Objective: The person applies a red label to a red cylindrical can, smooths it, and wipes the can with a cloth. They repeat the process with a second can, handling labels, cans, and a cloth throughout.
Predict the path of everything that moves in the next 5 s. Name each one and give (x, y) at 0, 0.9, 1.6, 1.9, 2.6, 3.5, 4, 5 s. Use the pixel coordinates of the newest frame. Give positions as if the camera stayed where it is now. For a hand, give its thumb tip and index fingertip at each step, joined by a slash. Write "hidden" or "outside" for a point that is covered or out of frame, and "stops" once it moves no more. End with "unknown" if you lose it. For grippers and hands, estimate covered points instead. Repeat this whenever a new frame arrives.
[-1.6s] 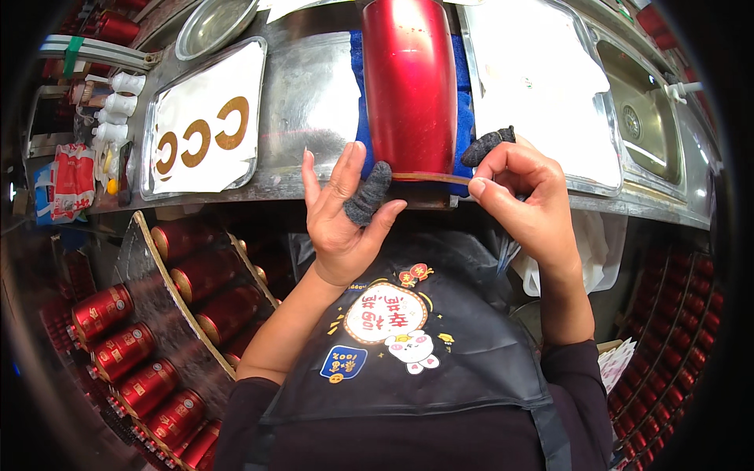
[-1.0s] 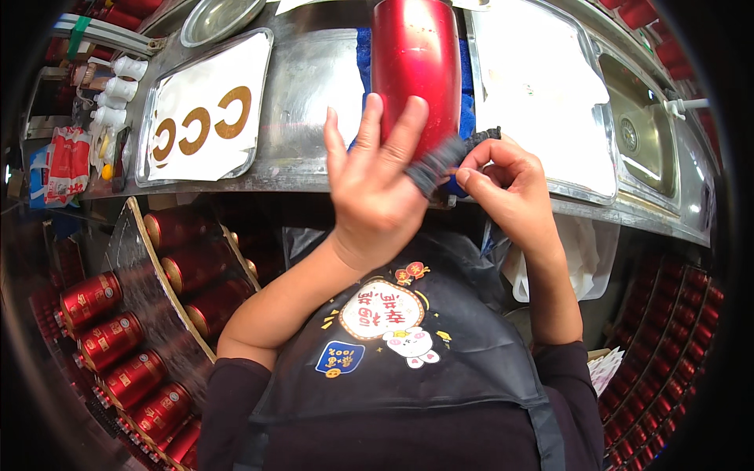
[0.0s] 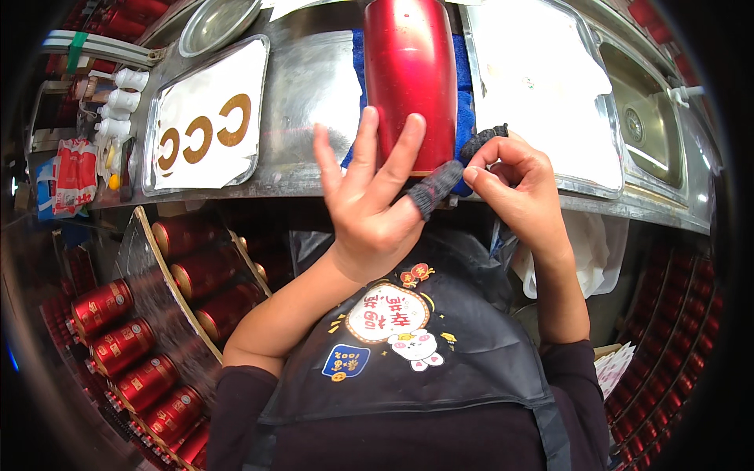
thin gold strip: (419, 173) (435, 174) (424, 177) (429, 173) (416, 177) (427, 173) (423, 176) (402, 178)
dark blue scraper card: (498, 238) (504, 240) (508, 249) (505, 240) (507, 255) (495, 237) (506, 246) (460, 246)
left hand: (420, 187)/(436, 165) (412, 195)/(421, 173) (397, 202)/(379, 170) (400, 194)/(407, 169) (397, 206)/(373, 164) (423, 177)/(421, 136) (396, 203)/(384, 171) (392, 206)/(373, 170)
right hand: (465, 175)/(474, 179) (473, 179)/(482, 179) (470, 186)/(480, 189) (469, 177)/(479, 181) (470, 193)/(480, 194) (458, 177)/(466, 180) (469, 187)/(478, 188) (432, 172)/(459, 162)

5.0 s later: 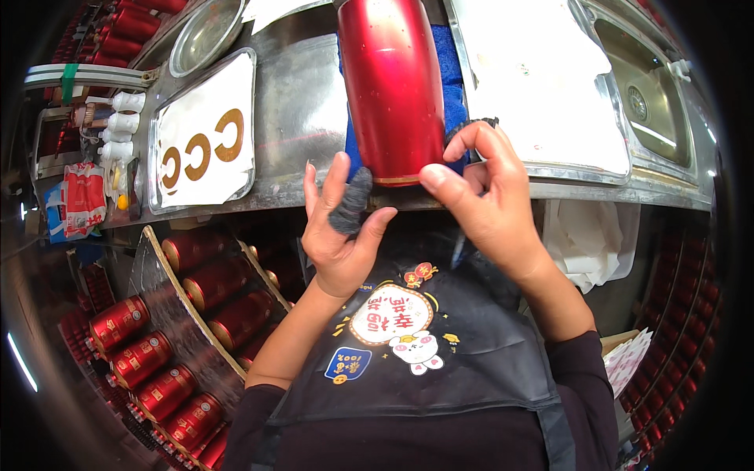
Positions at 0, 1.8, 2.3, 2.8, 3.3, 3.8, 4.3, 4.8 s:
red bottle: (392, 89) (379, 81) stops
dark blue scraper card: (461, 248) (442, 243) (426, 238) (429, 245) (421, 252) (431, 246) (434, 246) (440, 241)
left hand: (391, 210)/(369, 176) (383, 195)/(400, 168) (367, 207)/(363, 181) (371, 207)/(371, 177) (371, 207)/(369, 181) (373, 209)/(371, 179) (374, 209)/(372, 179) (379, 202)/(386, 171)
right hand: (427, 174)/(455, 161) (436, 167)/(434, 149) (406, 158)/(429, 147) (408, 166)/(434, 147) (397, 176)/(433, 147) (415, 166)/(430, 149) (415, 169)/(428, 149) (434, 162)/(434, 142)

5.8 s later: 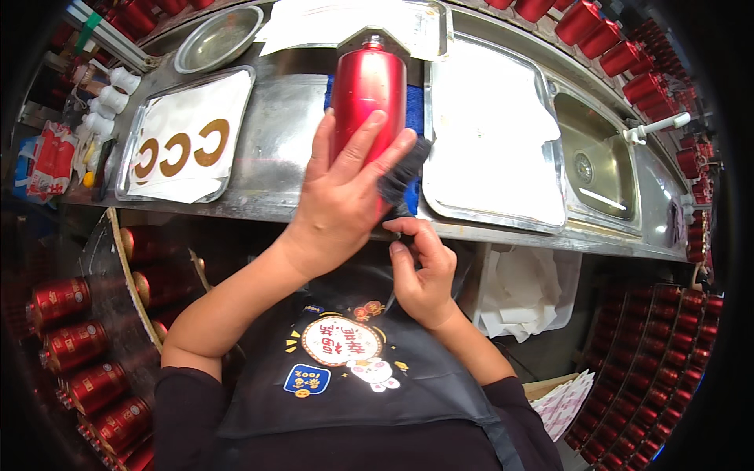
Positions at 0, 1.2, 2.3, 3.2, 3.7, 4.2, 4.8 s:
red bottle: (369, 118) (384, 133) (394, 136) (391, 133) stops
red and gold printed label: hidden (489, 138) (534, 123) (401, 143) (397, 140) (397, 146) (393, 137)
dark blue scraper card: hidden hidden (552, 152) (488, 127) (454, 256) (421, 287) hidden
left hand: (377, 192)/(408, 145) (374, 213)/(346, 142) (396, 217)/(375, 141) (370, 163)/(356, 125) (348, 156)/(322, 99) (404, 190)/(403, 107) (390, 149)/(388, 75)
right hand: (401, 242)/(392, 226) (490, 219)/(481, 197) (561, 108)/(563, 110) (408, 78)/(420, 78) (445, 177)/(451, 143) (410, 225)/(426, 180) (408, 129)/(411, 78)

